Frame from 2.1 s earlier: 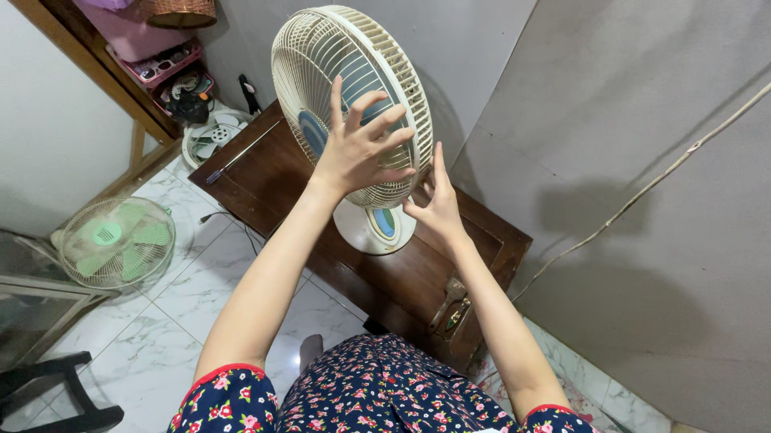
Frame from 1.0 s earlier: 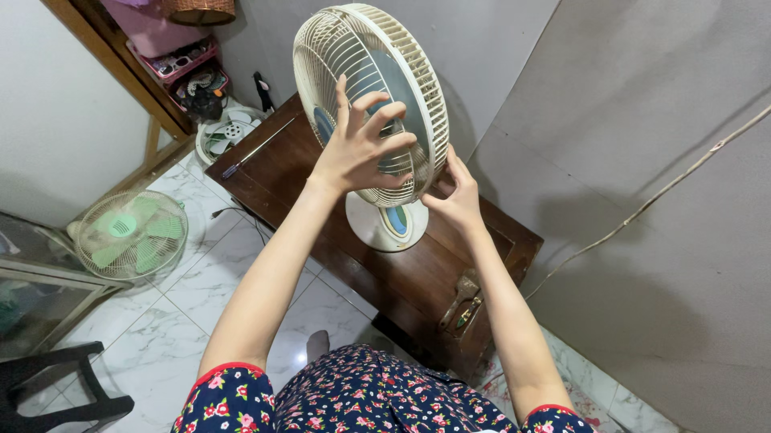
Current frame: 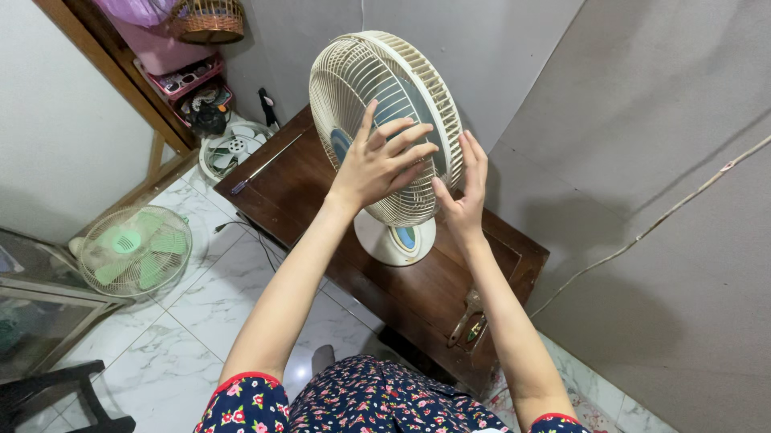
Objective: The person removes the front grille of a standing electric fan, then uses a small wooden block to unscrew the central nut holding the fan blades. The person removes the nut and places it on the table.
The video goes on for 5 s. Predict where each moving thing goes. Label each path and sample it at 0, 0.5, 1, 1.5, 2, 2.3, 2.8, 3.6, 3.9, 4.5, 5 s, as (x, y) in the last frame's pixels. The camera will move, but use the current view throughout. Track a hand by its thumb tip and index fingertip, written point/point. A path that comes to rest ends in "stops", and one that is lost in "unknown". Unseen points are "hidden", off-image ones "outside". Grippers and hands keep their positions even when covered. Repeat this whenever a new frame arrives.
white electric fan with blue blades: (407, 149) (388, 146) (393, 145) (383, 136) (377, 133) (379, 133) (374, 130) (362, 118) (360, 112) (358, 114) (361, 120)
round white front fan grille: (361, 135) (354, 136) (364, 141) (355, 134) (350, 129) (351, 123) (344, 118) (339, 112) (327, 104) (320, 97) (323, 109)
left hand: (428, 170)/(431, 148) (373, 125)/(370, 80) (327, 75)/(329, 55) (303, 61)/(315, 51) (312, 66)/(320, 51) (318, 68)/(326, 53) (311, 70)/(321, 53) (297, 60)/(305, 53) (290, 58)/(298, 50) stops
right hand: (433, 180)/(463, 136) (425, 171)/(438, 141) (412, 174)/(435, 168) (403, 164)/(433, 150) (400, 143)/(440, 138) (389, 125)/(445, 129) (347, 106)/(383, 91) (303, 73)/(304, 58) (298, 72)/(298, 67) (291, 73)/(301, 65) (304, 84)/(302, 89)

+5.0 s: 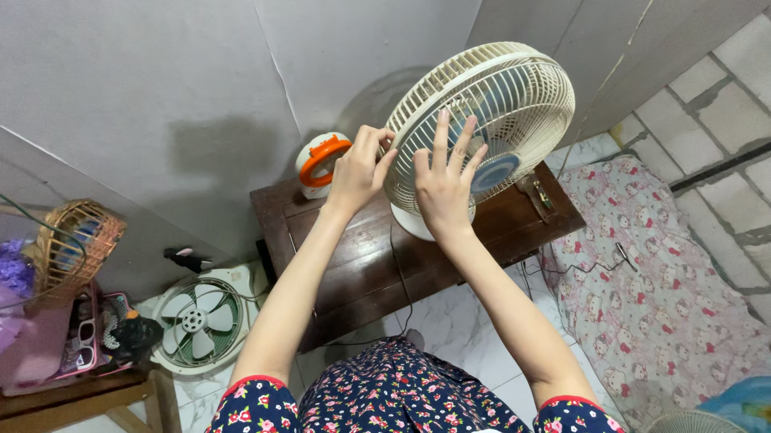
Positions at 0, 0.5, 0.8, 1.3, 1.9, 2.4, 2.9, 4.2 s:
round white front fan grille: (492, 154) (423, 213) (423, 216) (411, 230) (396, 246) (357, 257) (345, 258) (339, 256)
left hand: (394, 152)/(390, 137) (394, 149)/(387, 132) (370, 166)/(364, 146) (348, 237)/(352, 252) (332, 250)/(335, 247) (295, 265)/(286, 237) (289, 279)/(274, 251) (294, 278)/(274, 250)
right hand: (426, 155)/(431, 160) (463, 187)/(471, 188) (462, 193)/(469, 193) (451, 210)/(458, 208) (455, 236)/(462, 249) (416, 280)/(423, 267) (400, 285)/(409, 267) (404, 270)/(424, 257)

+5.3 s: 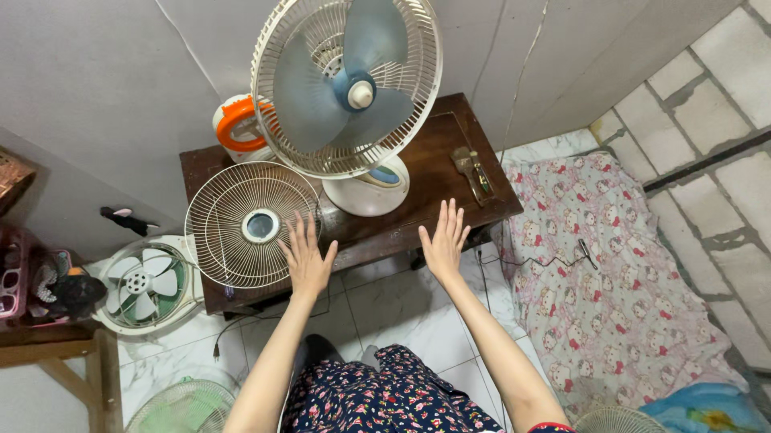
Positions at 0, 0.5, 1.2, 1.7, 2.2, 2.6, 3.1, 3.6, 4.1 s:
white electric fan with blue blades: (358, 101) (358, 101) (373, 94) (379, 92) (384, 74) (385, 78) (377, 81) (370, 87) (371, 93)
left hand: (336, 242)/(307, 213) (336, 203)/(294, 179) (321, 166)/(294, 156) (314, 175)/(291, 173) (308, 149)/(294, 137) (312, 146)/(310, 140) (306, 131)/(305, 127) (306, 136)/(305, 134) (313, 143)/(308, 142)
right hand: (420, 228)/(447, 202) (426, 186)/(449, 162) (448, 81)/(446, 76) (453, 46)/(437, 46) (460, 34)/(443, 43) (457, 30)/(443, 42) (443, 38)/(434, 52) (432, 44)/(427, 58) (429, 47)/(425, 59)

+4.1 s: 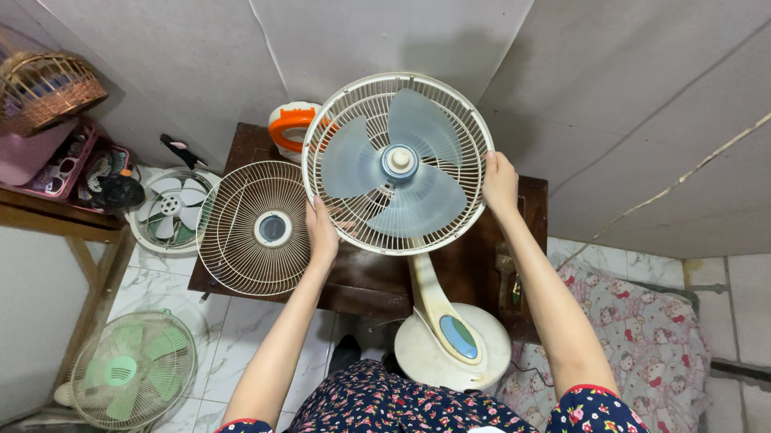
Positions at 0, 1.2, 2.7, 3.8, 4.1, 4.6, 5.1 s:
white electric fan with blue blades: (400, 176) (399, 203) (405, 198) (428, 190) stops
left hand: (317, 197)/(320, 188) (331, 221)/(333, 217) (362, 223)/(326, 208) (450, 242)/(480, 221) (457, 245)/(482, 224) (463, 249)/(484, 227) (487, 248)/(502, 221)
right hand: (492, 152)/(484, 158) (470, 178)/(468, 187) (495, 233)/(492, 226) (515, 273)/(527, 258) (512, 272)/(524, 256) (513, 268)/(523, 254) (505, 267)/(523, 250)

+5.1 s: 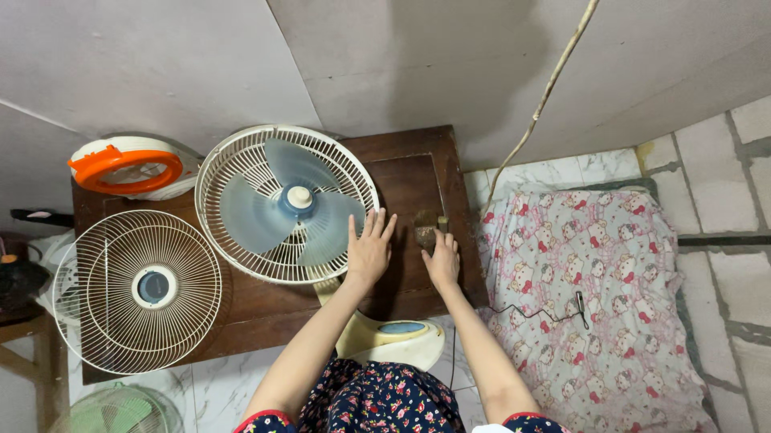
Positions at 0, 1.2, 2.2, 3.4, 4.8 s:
white electric fan with blue blades: (296, 212) (306, 226) (305, 225) (281, 235) (273, 235)
brown wooden-handled brush: (425, 235) (404, 242) (336, 242) (281, 237) (256, 241)
left hand: (387, 248)/(393, 214) (309, 254)/(287, 214) (266, 260)/(223, 253) (248, 274)/(209, 261) (237, 270)/(197, 261)
right hand: (423, 252)/(435, 229) (402, 249)/(404, 226) (362, 270)/(358, 248) (315, 245)/(314, 230) (276, 229)/(277, 221)

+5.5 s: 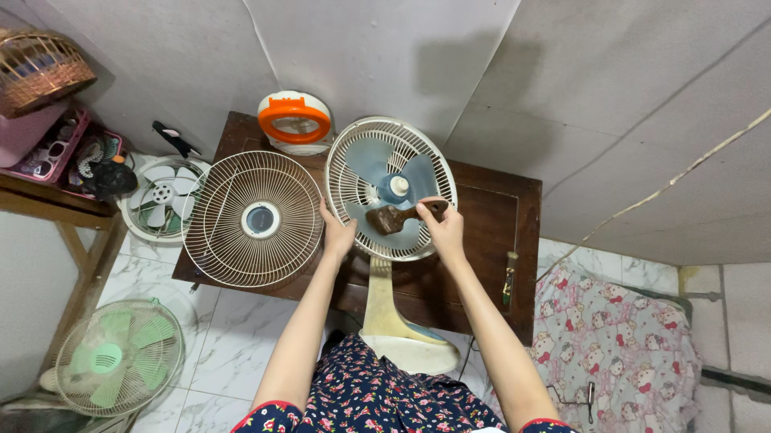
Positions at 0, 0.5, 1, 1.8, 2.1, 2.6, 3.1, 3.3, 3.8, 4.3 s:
brown wooden-handled brush: (398, 216) (404, 222) (416, 187) (413, 208) (409, 218) (409, 197) (403, 200) (405, 201) (406, 211) (417, 190)
left hand: (354, 220)/(319, 198) (353, 219)/(319, 197) (352, 215)/(324, 182) (348, 213)/(345, 195) (351, 212)/(348, 206) (354, 214)/(348, 205) (354, 209)/(346, 203) (355, 210)/(347, 203) (353, 215)/(342, 197) (354, 218)/(358, 206)
right hand: (419, 206)/(419, 204) (424, 209)/(424, 209) (439, 183)/(441, 180) (432, 204)/(433, 200) (430, 211)/(430, 208) (424, 189)/(426, 187) (411, 189)/(414, 188) (406, 193)/(409, 190) (412, 204)/(412, 202) (438, 183)/(436, 180)

